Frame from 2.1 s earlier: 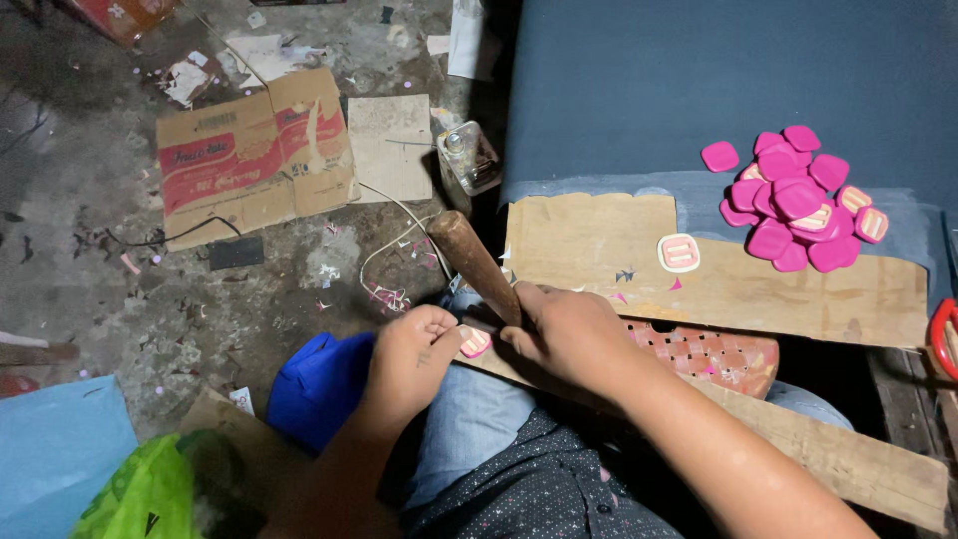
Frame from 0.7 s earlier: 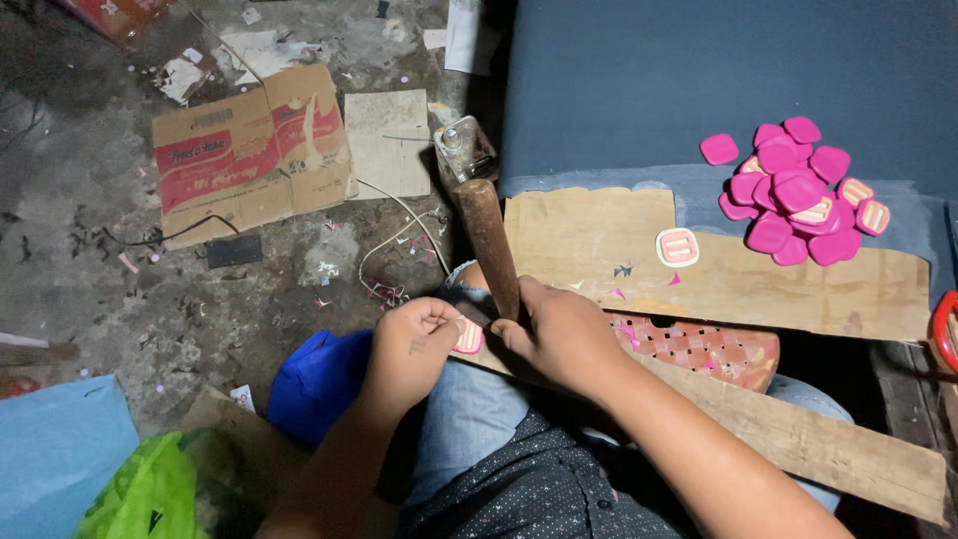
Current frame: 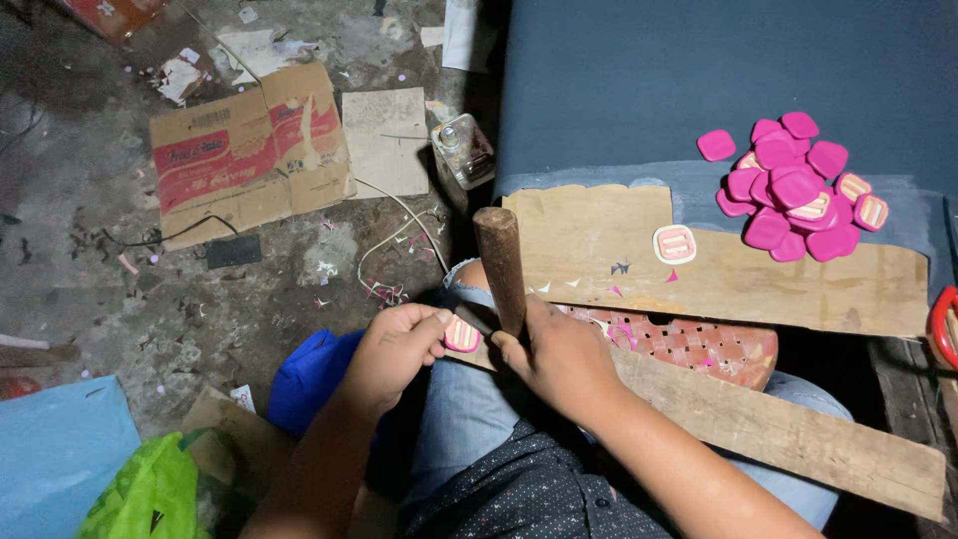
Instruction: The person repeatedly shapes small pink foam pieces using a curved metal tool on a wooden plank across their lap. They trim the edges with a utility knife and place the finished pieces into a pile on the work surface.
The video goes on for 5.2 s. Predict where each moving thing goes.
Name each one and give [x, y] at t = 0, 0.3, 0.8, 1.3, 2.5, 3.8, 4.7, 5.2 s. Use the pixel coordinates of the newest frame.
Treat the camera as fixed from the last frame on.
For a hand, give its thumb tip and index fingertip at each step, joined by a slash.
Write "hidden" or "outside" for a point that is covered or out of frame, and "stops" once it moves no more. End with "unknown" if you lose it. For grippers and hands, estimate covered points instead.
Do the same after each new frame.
wooden-handled hammer: [504, 281] [502, 266] [494, 280] [482, 271] [479, 266] [785, 493] [655, 362] [628, 377]
pink rounded-square piece: [463, 334] [464, 334] [467, 337] [469, 337] [469, 335] [596, 372] stops
left hand: [445, 320]/[454, 328] [455, 323]/[460, 320] [458, 323]/[458, 320] [456, 325]/[453, 324] [458, 327]/[457, 324] [590, 377]/[585, 367] [592, 394]/[587, 381] [589, 399]/[581, 388]
right hand: [497, 340]/[520, 314] [498, 329]/[516, 303] [502, 339]/[522, 314] [497, 330]/[511, 303] [495, 326]/[511, 299] [794, 506]/[791, 430] [644, 388]/[642, 361] [620, 399]/[622, 366]

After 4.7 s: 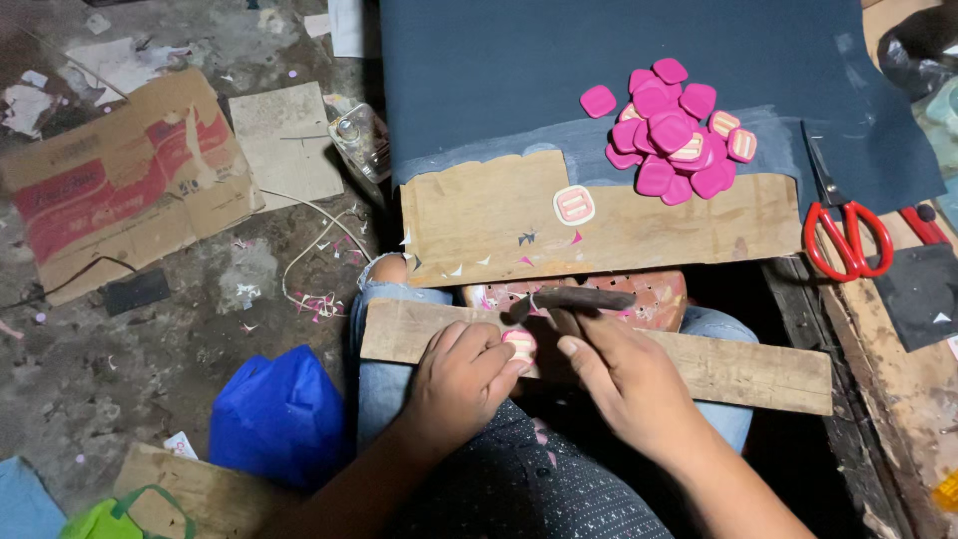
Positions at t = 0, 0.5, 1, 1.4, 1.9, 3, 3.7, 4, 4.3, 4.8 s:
wooden-handled hammer: [573, 323] [552, 344] [615, 351] [618, 347] [576, 317] [577, 347] [562, 338] [583, 330] [578, 341] [556, 340]
right hand: [566, 351]/[562, 325] [547, 366]/[546, 334] [610, 385]/[609, 345] [591, 377]/[594, 341] [569, 360]/[571, 314] [593, 384]/[595, 342] [572, 381]/[573, 324] [589, 375]/[598, 319] [586, 381]/[587, 329] [566, 382]/[562, 323]

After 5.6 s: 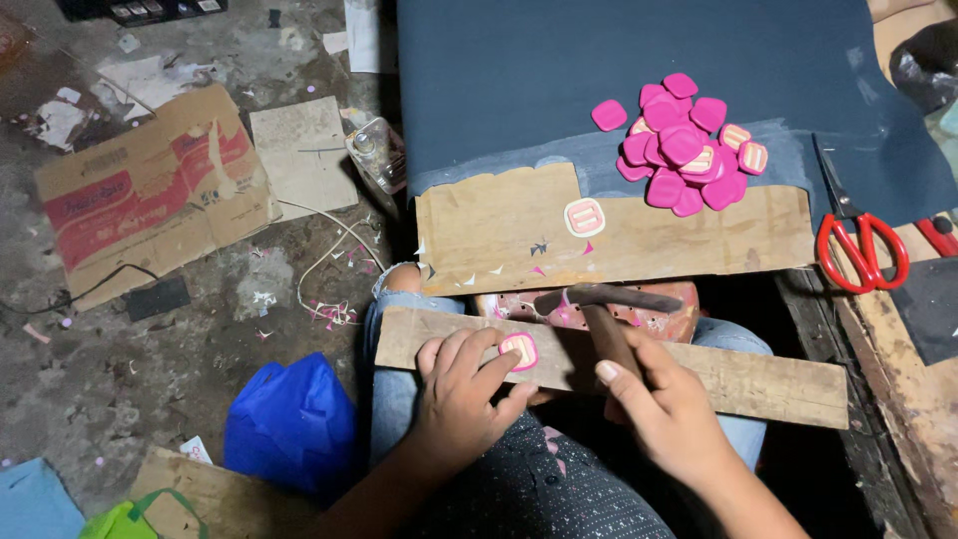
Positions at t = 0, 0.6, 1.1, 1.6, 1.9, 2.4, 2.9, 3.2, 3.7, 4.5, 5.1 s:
wooden-handled hammer: [611, 344] [642, 382] [646, 379] [648, 377] [654, 374] [655, 379] [648, 376] [625, 399] [625, 396] [672, 340] [672, 340]
pink rounded-square piece: [518, 352] [497, 331] [503, 341] [506, 335] [504, 326] [510, 338] [512, 328] [514, 345] [525, 354] [714, 120] [714, 120]
pink piece with white rim: [584, 217] [584, 217] [584, 217] [584, 217] [584, 217] [584, 217] [584, 217] [584, 217] [584, 217] [584, 217] [556, 259]
left hand: [522, 390]/[513, 361] [501, 329]/[512, 326] [515, 346]/[517, 336] [509, 337]/[512, 325] [507, 329]/[490, 314] [511, 337]/[510, 324] [518, 335]/[506, 319] [508, 365]/[512, 363] [522, 373]/[526, 368] [500, 332]/[502, 320] [497, 334]/[499, 322]
right hand: [605, 375]/[604, 334] [632, 374]/[607, 354] [632, 374]/[609, 355] [627, 384]/[608, 348] [633, 371]/[616, 349] [639, 386]/[619, 356] [633, 386]/[617, 360] [612, 408]/[601, 383] [604, 415]/[645, 373] [672, 206]/[683, 197] [567, 246]/[567, 214]

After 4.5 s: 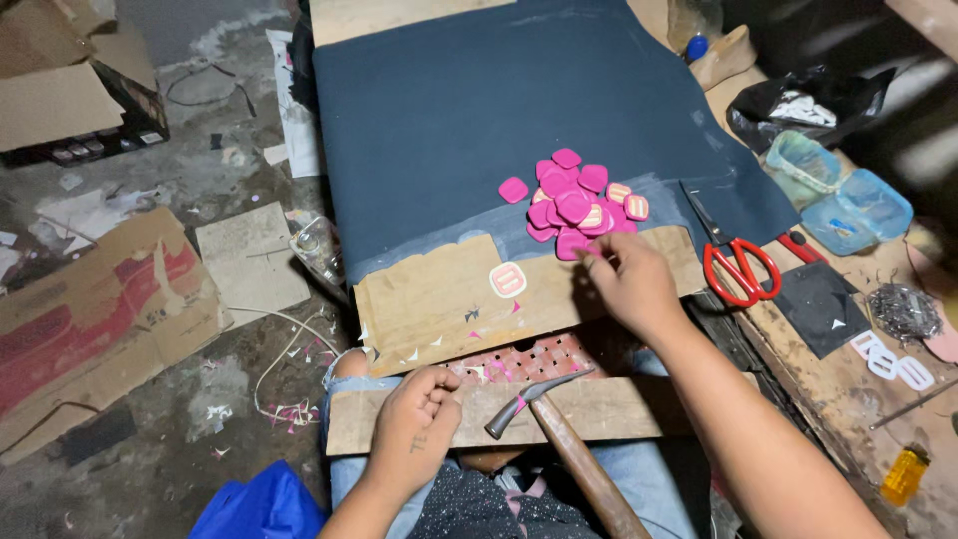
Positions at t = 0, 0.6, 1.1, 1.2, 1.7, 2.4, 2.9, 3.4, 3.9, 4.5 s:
pink piece with white rim: [507, 279] [485, 321] [464, 362] [460, 368] [483, 434] [486, 419] [491, 439] [495, 426] [493, 443] [490, 434]
left hand: [454, 401]/[455, 388] [452, 403]/[453, 391] [466, 394]/[482, 361] [463, 385]/[477, 358] [492, 436]/[494, 429] [495, 428]/[493, 410] [499, 441]/[505, 426] [502, 431]/[506, 422] [505, 451]/[506, 445] [496, 442]/[502, 435]
right hand: [585, 257]/[593, 247] [506, 307]/[501, 278] [467, 404]/[474, 369] [471, 410]/[469, 375] [514, 417]/[511, 420] [519, 410]/[517, 408] [524, 418]/[518, 423] [532, 410]/[526, 416] [528, 420]/[523, 429] [536, 417]/[524, 421]

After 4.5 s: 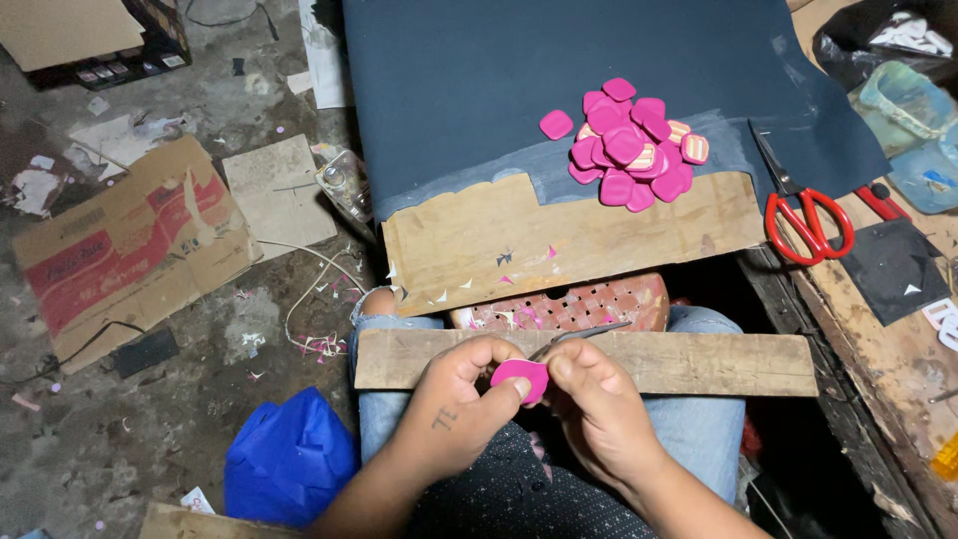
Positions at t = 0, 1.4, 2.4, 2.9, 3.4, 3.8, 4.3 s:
wooden-handled hammer: [587, 332] [587, 332] [614, 377] [627, 315] [330, 259] [341, 285] [333, 279]
pink piece with white rim: [519, 380] [520, 396] [379, 357] [392, 353] [397, 353] [397, 359] [398, 362]
left hand: [523, 388]/[529, 381] [527, 402]/[516, 352] [376, 360]/[380, 347] [386, 350]/[387, 343] [392, 350]/[390, 341] [390, 354]/[388, 351] [388, 355]/[383, 354]
right hand: [564, 366]/[551, 369] [548, 377]/[543, 381] [676, 441]/[659, 378] [587, 332]/[602, 347] [399, 316]/[412, 282] [415, 339]/[431, 307] [405, 337]/[415, 305]

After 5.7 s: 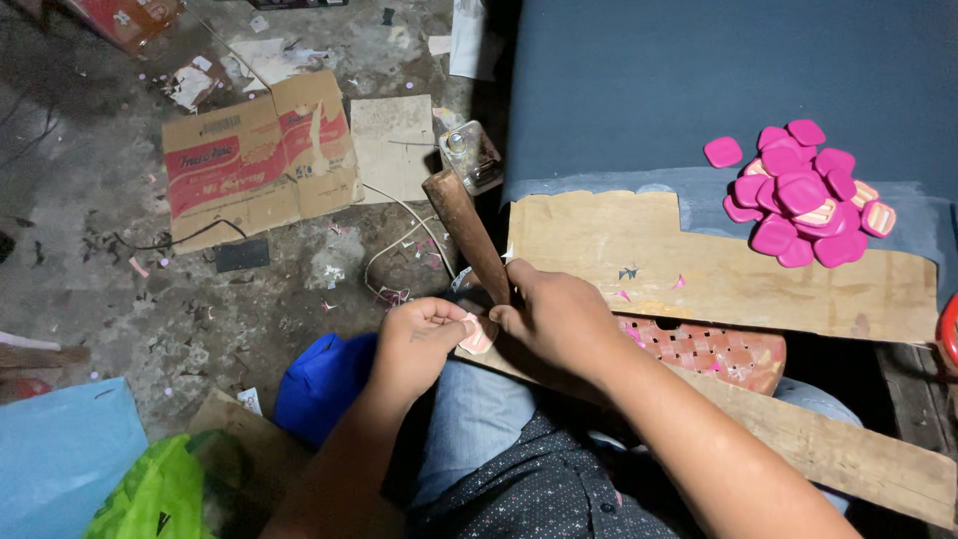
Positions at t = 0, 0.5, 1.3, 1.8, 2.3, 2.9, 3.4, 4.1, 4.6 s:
wooden-handled hammer: [477, 252] [481, 258] [492, 267] [495, 270] [508, 265] [570, 294] [510, 256] [491, 248] [495, 284]
right hand: [498, 314]/[517, 289] [501, 319]/[519, 292] [513, 332]/[532, 304] [512, 333]/[531, 308] [511, 331]/[531, 308] [540, 358]/[552, 334] [509, 324]/[528, 302] [500, 317]/[514, 292] [506, 341]/[532, 321]

